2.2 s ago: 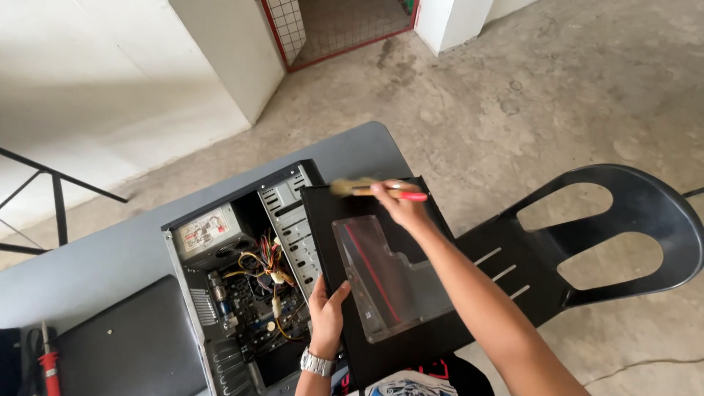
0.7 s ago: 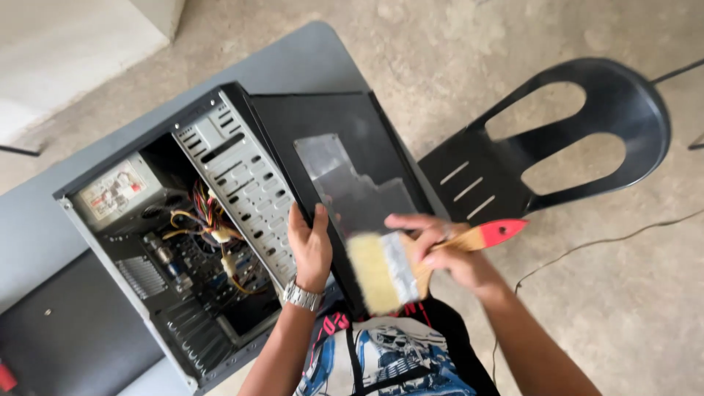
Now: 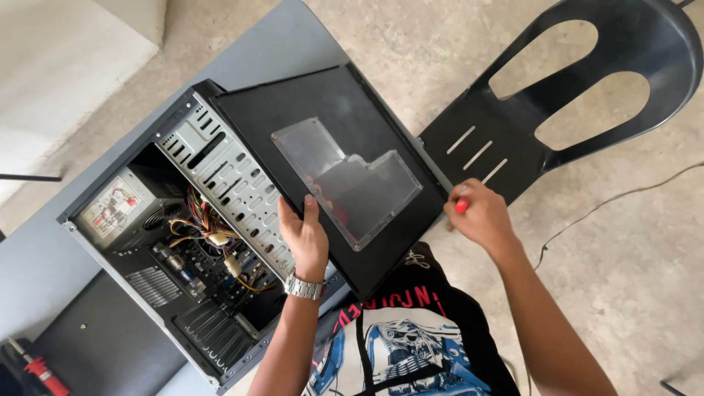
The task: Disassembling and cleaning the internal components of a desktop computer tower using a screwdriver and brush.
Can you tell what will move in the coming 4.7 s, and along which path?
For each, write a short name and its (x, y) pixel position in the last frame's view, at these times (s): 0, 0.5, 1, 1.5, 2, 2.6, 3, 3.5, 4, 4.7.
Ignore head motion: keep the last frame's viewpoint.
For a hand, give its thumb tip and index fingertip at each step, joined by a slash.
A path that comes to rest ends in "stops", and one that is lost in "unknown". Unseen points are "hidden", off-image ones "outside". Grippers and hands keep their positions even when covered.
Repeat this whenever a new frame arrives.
black side panel with clear window: (336, 176) (337, 178) (340, 178) (340, 178) (337, 178) (334, 178) (341, 176) (336, 178) (340, 180) (356, 182)
paintbrush with red-tipped handle: (458, 211) (453, 179) (472, 176) (449, 184) (449, 176) (382, 174) (377, 133) (348, 137) (306, 82) (368, 102)
left hand: (300, 197)/(294, 184) (302, 198)/(297, 185) (300, 196)/(296, 188) (288, 202)/(307, 206) (291, 201)/(301, 195) (287, 204)/(297, 196) (290, 201)/(302, 195) (287, 199)/(299, 194) (291, 200)/(303, 198) (315, 195)/(306, 186)
right hand: (449, 205)/(452, 208) (437, 174)/(458, 178) (467, 174)/(464, 168) (441, 188)/(436, 187) (442, 177)/(437, 171) (366, 184)/(360, 181) (368, 133)/(367, 129) (331, 150)/(328, 146) (287, 86)/(290, 87) (363, 89)/(361, 83)

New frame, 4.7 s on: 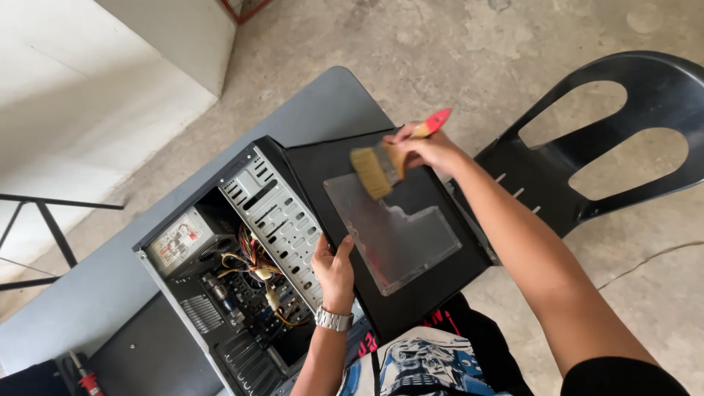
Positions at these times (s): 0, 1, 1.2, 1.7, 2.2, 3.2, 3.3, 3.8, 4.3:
black side panel with clear window: (385, 225) (382, 223) (378, 222) (374, 222) (371, 221) (377, 221) stops
paintbrush with red-tipped handle: (398, 154) (508, 264) (479, 239) (462, 259) (457, 229) (418, 197) (407, 200) (389, 171) (394, 143)
right hand: (395, 143)/(393, 138) (497, 261)/(494, 262) (462, 245)/(454, 240) (459, 263)/(458, 261) (455, 229)/(447, 221) (409, 206)/(409, 203) (406, 193)/(409, 185) (389, 162)/(393, 161) (393, 132)/(396, 129)

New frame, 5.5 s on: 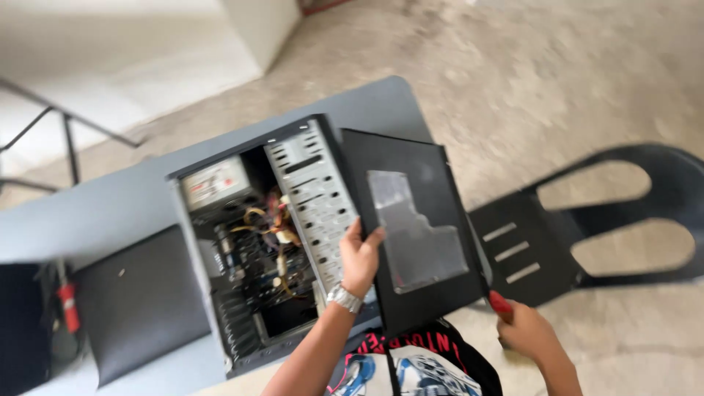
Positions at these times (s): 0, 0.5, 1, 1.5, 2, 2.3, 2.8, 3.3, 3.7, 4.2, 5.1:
black side panel with clear window: (409, 229) (422, 222) (623, 287) (584, 275) (639, 265) (668, 268) (568, 285) (594, 221) (554, 227) (467, 225) (467, 225)
paintbrush with red-tipped handle: (506, 319) (476, 303) (623, 387) (554, 332) (583, 332) (579, 325) (554, 345) (530, 291) (499, 284) (516, 273) (419, 207)
open desktop computer tower: (269, 244) (269, 244) (269, 244) (269, 244) (269, 244) (269, 244) (269, 244) (269, 244) (269, 244) (269, 244) (297, 234)
left hand: (382, 230)/(381, 220) (437, 211)/(422, 186) (423, 248)/(417, 230) (413, 245)/(414, 245) (413, 242)/(415, 244) (415, 243)/(418, 244) (415, 243)/(418, 245) (416, 241)/(419, 243) (423, 238)/(426, 242) (407, 234)/(405, 239) (217, 312)/(187, 304)
right hand: (506, 325)/(502, 321) (448, 305)/(465, 282) (653, 352)/(661, 370) (576, 328)/(578, 327) (612, 319)/(622, 327) (569, 298)/(577, 304) (536, 325)/(548, 317) (514, 271)/(516, 262) (472, 260)/(481, 263) (516, 245)/(512, 250) (394, 192)/(397, 185)

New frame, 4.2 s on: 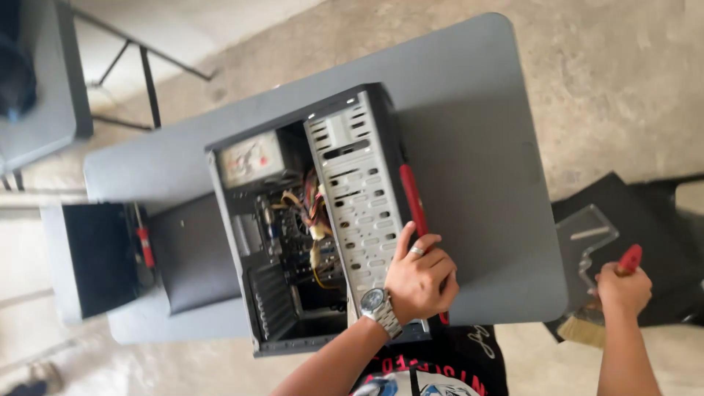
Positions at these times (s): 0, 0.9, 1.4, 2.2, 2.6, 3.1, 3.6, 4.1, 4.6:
paintbrush with red-tipped handle: (603, 299) (473, 206) stops
open desktop computer tower: (324, 220) (337, 222) (349, 213) (333, 226) (326, 231) (319, 229) stops
yellow and black power cable: (292, 198) (292, 198) (292, 198) (292, 198) (292, 198) (292, 198) (309, 191) (318, 191) (331, 185)
left hand: (452, 270)/(449, 273) (239, 302)/(217, 283) (252, 296)/(237, 275) (245, 296)/(235, 274) (240, 234)/(214, 216) (236, 234)/(218, 213) (235, 232)/(218, 210) (235, 231)/(221, 210) (239, 232)/(225, 209)
right hand: (614, 267)/(606, 272) (450, 195)/(457, 182) (362, 234)/(405, 204) (364, 234)/(408, 201) (368, 231)/(411, 200) (277, 246)/(272, 240) (258, 206)/(274, 212) (261, 208)/(276, 205) (272, 203)/(286, 200)

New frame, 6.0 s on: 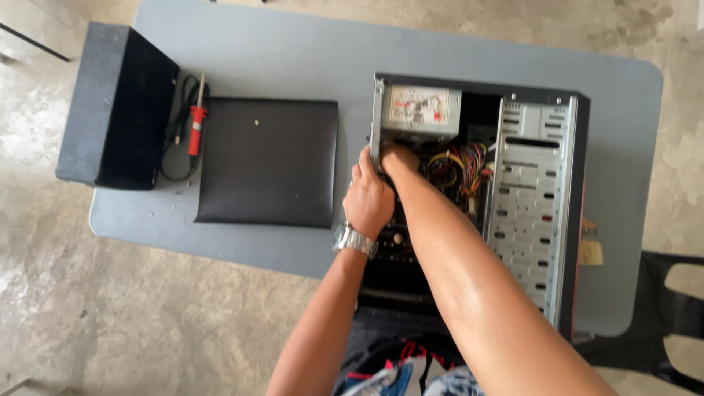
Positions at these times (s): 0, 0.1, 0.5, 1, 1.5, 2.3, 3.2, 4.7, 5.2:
left hand: (375, 179)/(367, 148) (374, 178)/(367, 147) (380, 181)/(372, 150) (384, 179)/(373, 150) (313, 212)/(291, 197) (318, 216)/(295, 198) (318, 215)/(295, 198) (311, 210)/(306, 199) (446, 291)/(472, 278)
right hand: (382, 147)/(387, 151) (382, 149)/(391, 148) (410, 151)/(408, 148) (472, 219)/(466, 212) (386, 279)/(387, 262) (375, 253)/(376, 254) (371, 258)/(372, 250) (519, 311)/(523, 290) (555, 336)/(559, 315)

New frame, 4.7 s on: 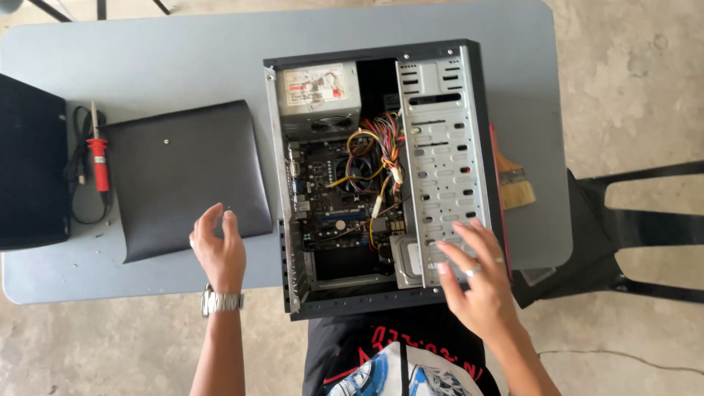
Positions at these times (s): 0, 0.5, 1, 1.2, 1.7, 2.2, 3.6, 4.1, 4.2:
silver and black hard drive: (408, 261) (407, 263) (401, 249) (401, 250) (400, 246) stops
left hand: (227, 217)/(222, 207) (387, 263)/(408, 244) (388, 267)/(408, 234) (387, 260)/(408, 232) (391, 259)/(397, 233) (389, 254)/(394, 236) (363, 244)/(365, 241) stops
right hand: (442, 264)/(440, 243) (482, 279)/(482, 258) (463, 291)/(466, 264) (463, 291)/(468, 264) (455, 284)/(458, 257) (443, 251)/(443, 234) (401, 256)/(403, 237) stops

